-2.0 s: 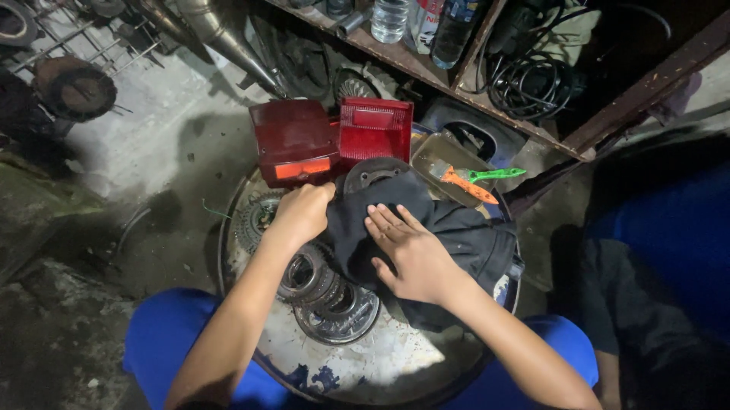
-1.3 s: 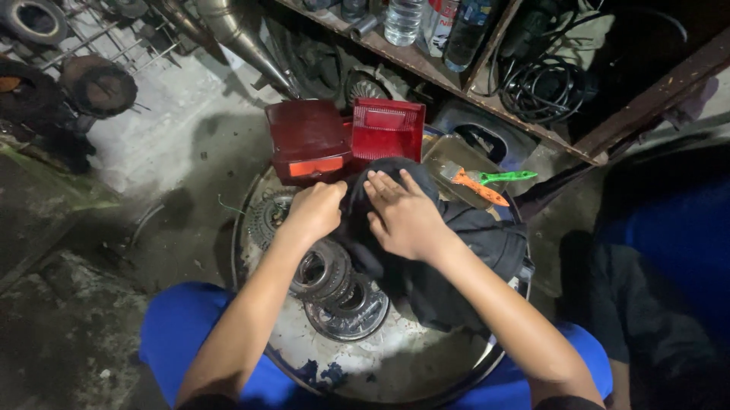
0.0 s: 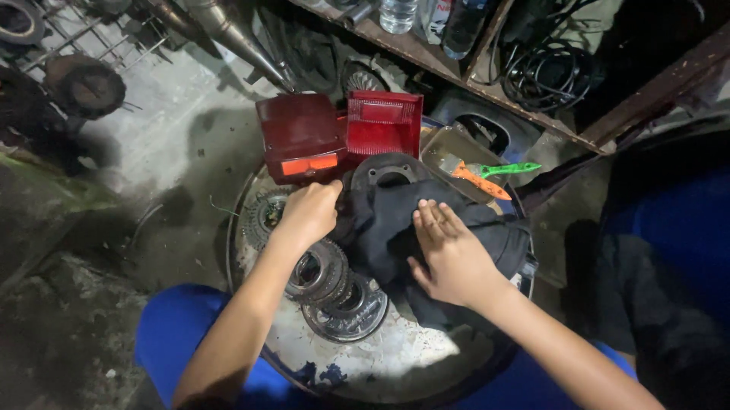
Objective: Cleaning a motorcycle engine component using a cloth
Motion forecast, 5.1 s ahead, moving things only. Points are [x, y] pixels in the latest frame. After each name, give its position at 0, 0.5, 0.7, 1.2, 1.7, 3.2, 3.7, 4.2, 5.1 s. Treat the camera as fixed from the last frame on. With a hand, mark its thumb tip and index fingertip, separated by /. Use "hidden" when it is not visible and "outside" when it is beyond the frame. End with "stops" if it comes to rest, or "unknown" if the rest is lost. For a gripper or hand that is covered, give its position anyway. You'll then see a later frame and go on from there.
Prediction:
left hand: [329, 209]/[336, 193] [333, 204]/[337, 196] [335, 202]/[338, 196] [334, 201]/[339, 199] [336, 197]/[339, 197] [325, 209]/[335, 193] [326, 206]/[334, 192] [317, 216]/[323, 209] [328, 202]/[337, 188]
right hand: [410, 264]/[416, 216] [374, 259]/[374, 210] [362, 243]/[362, 196] [365, 227]/[365, 181] [364, 226]/[363, 177] [372, 266]/[375, 210] [352, 245]/[354, 199] [347, 253]/[334, 211] [377, 235]/[356, 190]

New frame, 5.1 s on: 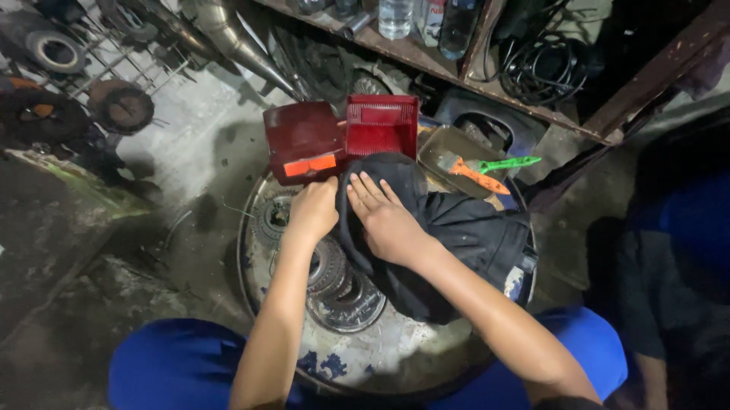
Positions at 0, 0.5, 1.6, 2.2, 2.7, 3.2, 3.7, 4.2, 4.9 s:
right hand: [372, 232]/[351, 189] [374, 237]/[351, 189] [377, 268]/[378, 208] [387, 251]/[407, 199] [393, 221]/[402, 177] [384, 210]/[386, 166] [368, 246]/[371, 192] [375, 252]/[405, 193] [372, 222]/[388, 174]

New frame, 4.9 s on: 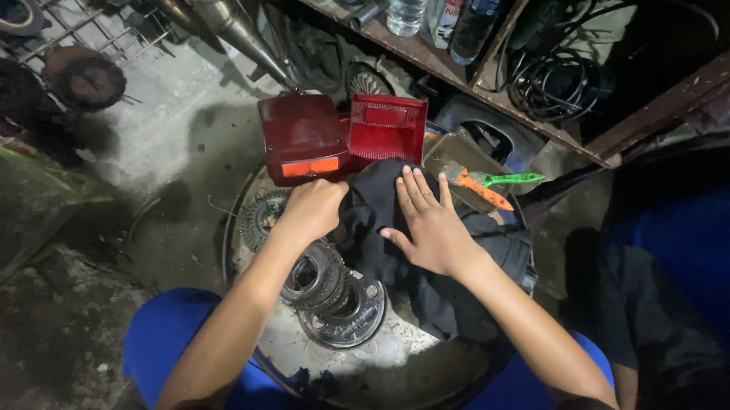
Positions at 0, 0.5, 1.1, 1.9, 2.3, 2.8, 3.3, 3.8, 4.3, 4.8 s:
right hand: [380, 234]/[398, 182] [367, 233]/[382, 182] [386, 235]/[410, 192] [369, 221]/[394, 176] [363, 225]/[385, 178] [362, 233]/[375, 184] [375, 252]/[382, 202] [399, 232]/[412, 186] [378, 225]/[392, 177] [367, 240]/[374, 187]

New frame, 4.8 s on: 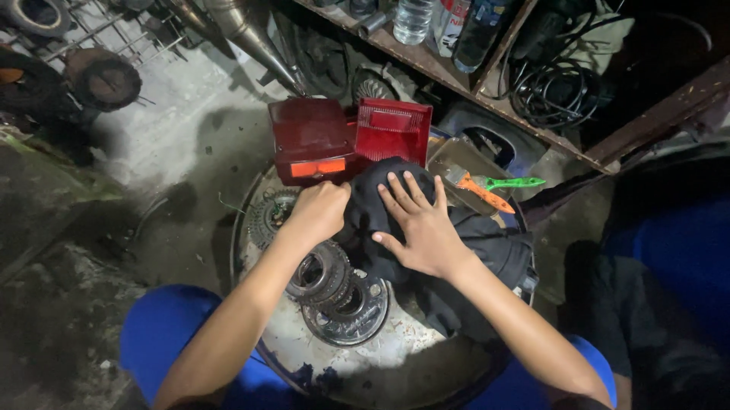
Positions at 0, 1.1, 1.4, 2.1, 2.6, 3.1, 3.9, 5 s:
right hand: [372, 238]/[380, 187] [394, 232]/[397, 187] [389, 230]/[393, 186] [389, 230]/[395, 185] [386, 228]/[402, 179] [371, 233]/[384, 181] [377, 253]/[380, 202] [395, 237]/[407, 186]

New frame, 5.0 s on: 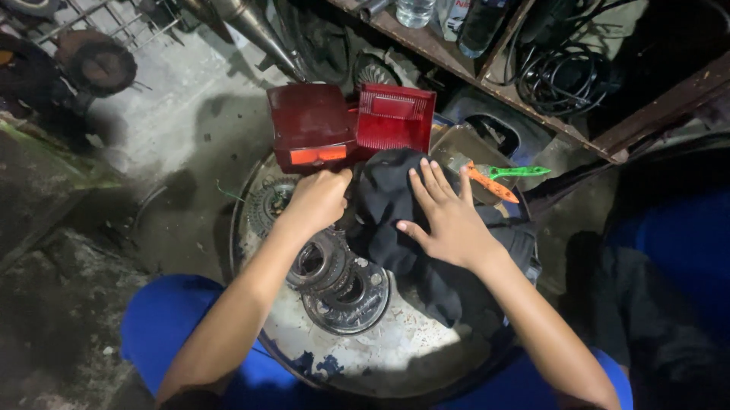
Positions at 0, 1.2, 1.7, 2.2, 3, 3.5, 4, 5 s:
right hand: [397, 226]/[409, 174] [404, 233]/[391, 207] [404, 224]/[400, 206] [397, 225]/[394, 217] [395, 226]/[402, 220] [407, 216]/[412, 210] [472, 168]/[484, 166] [492, 182]/[499, 172]

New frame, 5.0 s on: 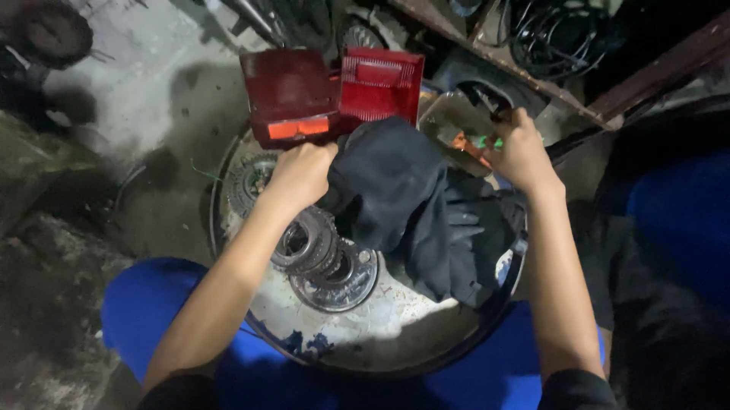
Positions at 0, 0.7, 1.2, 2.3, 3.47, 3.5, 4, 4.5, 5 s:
black cloth: [419, 207] [421, 207] [432, 220] [419, 211] [422, 205] stops
right hand: [483, 152]/[490, 142] [372, 229]/[372, 185] [407, 218]/[413, 170] [432, 165]/[434, 130] [372, 210]/[395, 160] [370, 213]/[393, 161] [373, 224]/[396, 171] [359, 193]/[372, 139] [379, 215]/[380, 165]

